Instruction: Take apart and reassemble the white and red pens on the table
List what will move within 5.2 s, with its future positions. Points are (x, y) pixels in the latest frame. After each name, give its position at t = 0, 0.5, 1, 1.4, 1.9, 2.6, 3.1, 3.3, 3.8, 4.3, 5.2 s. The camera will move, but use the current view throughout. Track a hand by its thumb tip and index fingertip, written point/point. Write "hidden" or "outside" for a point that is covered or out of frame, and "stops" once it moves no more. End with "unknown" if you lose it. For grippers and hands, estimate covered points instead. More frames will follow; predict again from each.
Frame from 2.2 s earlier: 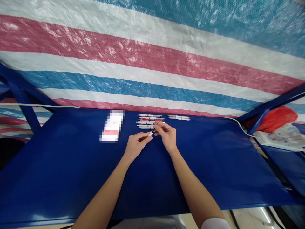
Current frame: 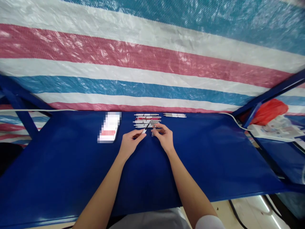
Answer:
white pen: (143, 132) (143, 133) (144, 134) (144, 134) (145, 134) (147, 135) (152, 131) (154, 132) (154, 135) stops
grey pen grip section: (153, 132) (160, 122) (159, 121) (158, 121) (155, 124) (153, 130) (157, 128) stops
left hand: (146, 135)/(145, 131) (145, 135)/(146, 131) (146, 136)/(146, 132) (146, 136)/(147, 132) (146, 136)/(148, 132) (148, 137)/(149, 133) (153, 133)/(155, 130) (153, 134)/(156, 130) (153, 137)/(155, 138) (153, 136)/(154, 133) (154, 137)/(155, 134)
right hand: (153, 130)/(154, 127) (163, 118)/(166, 116) (163, 117)/(167, 115) (162, 118)/(165, 116) (157, 121)/(160, 119) (156, 127)/(158, 127) (161, 124)/(164, 127) (161, 124)/(165, 127) (164, 125)/(162, 125) (161, 124)/(163, 127) (161, 126)/(161, 125)

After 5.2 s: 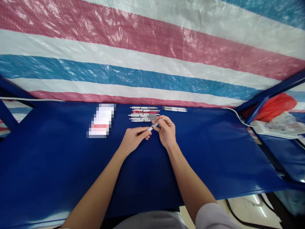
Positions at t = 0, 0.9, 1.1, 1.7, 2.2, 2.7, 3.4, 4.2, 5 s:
left hand: (150, 132)/(151, 129) (152, 135)/(154, 136) (152, 134)/(153, 132) (152, 135)/(153, 134) (151, 134)/(152, 136) (149, 133)/(151, 130) stops
right hand: (159, 120)/(159, 118) (158, 122)/(158, 118) (159, 121)/(163, 123) (158, 122)/(162, 123) (158, 122)/(158, 119) (158, 119)/(160, 121) (159, 120)/(162, 121) (159, 122)/(163, 124) (158, 120)/(161, 121)

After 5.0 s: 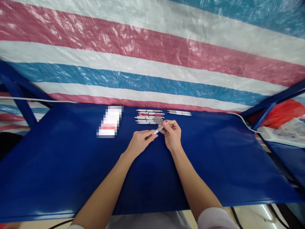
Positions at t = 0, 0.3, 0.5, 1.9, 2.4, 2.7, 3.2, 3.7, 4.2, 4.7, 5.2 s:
white pen: (156, 132) (157, 134) (157, 133) (146, 126) (150, 126) (161, 124) (176, 119) (174, 128) stops
grey pen grip section: (161, 128) (162, 130) (162, 129) (132, 119) (134, 121) (145, 124) (163, 119) (164, 128) stops
left hand: (157, 136)/(159, 133) (157, 136)/(160, 138) (157, 136)/(159, 138) (147, 123)/(146, 121) (142, 121)/(145, 122) (152, 128)/(155, 128) (158, 141)/(160, 132) (156, 144)/(157, 133) (156, 143)/(155, 131) unknown
right hand: (165, 122)/(167, 123) (166, 124)/(166, 122) (165, 124)/(166, 124) (155, 132)/(155, 127) (155, 132)/(156, 126) (170, 122)/(167, 121) (186, 117)/(183, 118) (192, 126)/(186, 130) (189, 125)/(186, 130) stops

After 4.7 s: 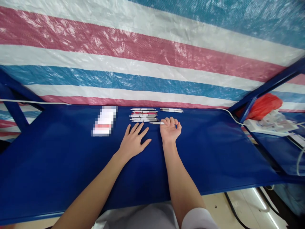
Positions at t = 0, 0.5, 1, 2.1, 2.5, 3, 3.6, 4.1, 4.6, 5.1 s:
white pen: (165, 123) (164, 123) (163, 123) (159, 126) (159, 125) (167, 124) (173, 112) (172, 111) (172, 110) (173, 112)
grey pen grip section: (155, 123) (155, 123) (154, 123) (150, 127) (148, 128) (156, 125) (165, 112) stops
right hand: (178, 121)/(177, 125) (179, 121)/(177, 125) (177, 121)/(175, 125) (173, 116)/(169, 117) (154, 132)/(146, 128) (164, 127)/(158, 125) (172, 113)/(168, 113) (170, 112)/(167, 112) (171, 113)/(167, 112) (152, 131)/(148, 127)

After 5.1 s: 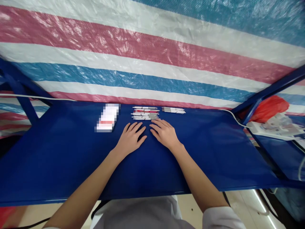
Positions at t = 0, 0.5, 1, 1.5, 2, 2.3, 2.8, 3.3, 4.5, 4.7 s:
white pen with grey grip: (146, 118) (146, 118) (148, 120) (149, 120) (151, 120) (152, 121) (151, 124) (150, 126) (153, 125) (152, 127)
left hand: (145, 136)/(146, 128) (143, 128)/(146, 122) (146, 122)/(149, 121) (147, 122)/(150, 119) (150, 123)/(152, 120) (151, 125)/(152, 121) (151, 128)/(153, 125) (150, 129)/(151, 130) (152, 129)/(153, 129) (152, 130)/(153, 130)
right hand: (153, 130)/(149, 126) (150, 134)/(147, 129) (152, 132)/(149, 127) (157, 122)/(157, 119) (159, 115)/(160, 115) (159, 115)/(160, 116) (157, 116)/(158, 117) stops

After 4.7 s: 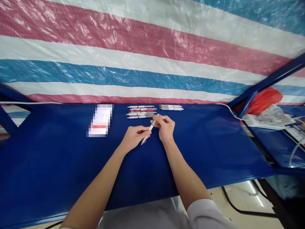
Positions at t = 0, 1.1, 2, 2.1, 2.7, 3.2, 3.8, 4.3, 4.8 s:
left hand: (151, 132)/(152, 131) (150, 130)/(151, 129) (151, 130)/(152, 129) (152, 130)/(151, 125) (151, 130)/(151, 132) (152, 130)/(152, 129) (151, 131)/(152, 129) (152, 134)/(154, 138) (152, 131)/(153, 131)
right hand: (155, 116)/(157, 118) (155, 115)/(155, 117) (157, 115)/(159, 117) (156, 115)/(159, 117) (154, 116)/(156, 118) (155, 116)/(158, 118) (155, 115)/(157, 117) (154, 117)/(155, 118) (156, 115)/(156, 112)

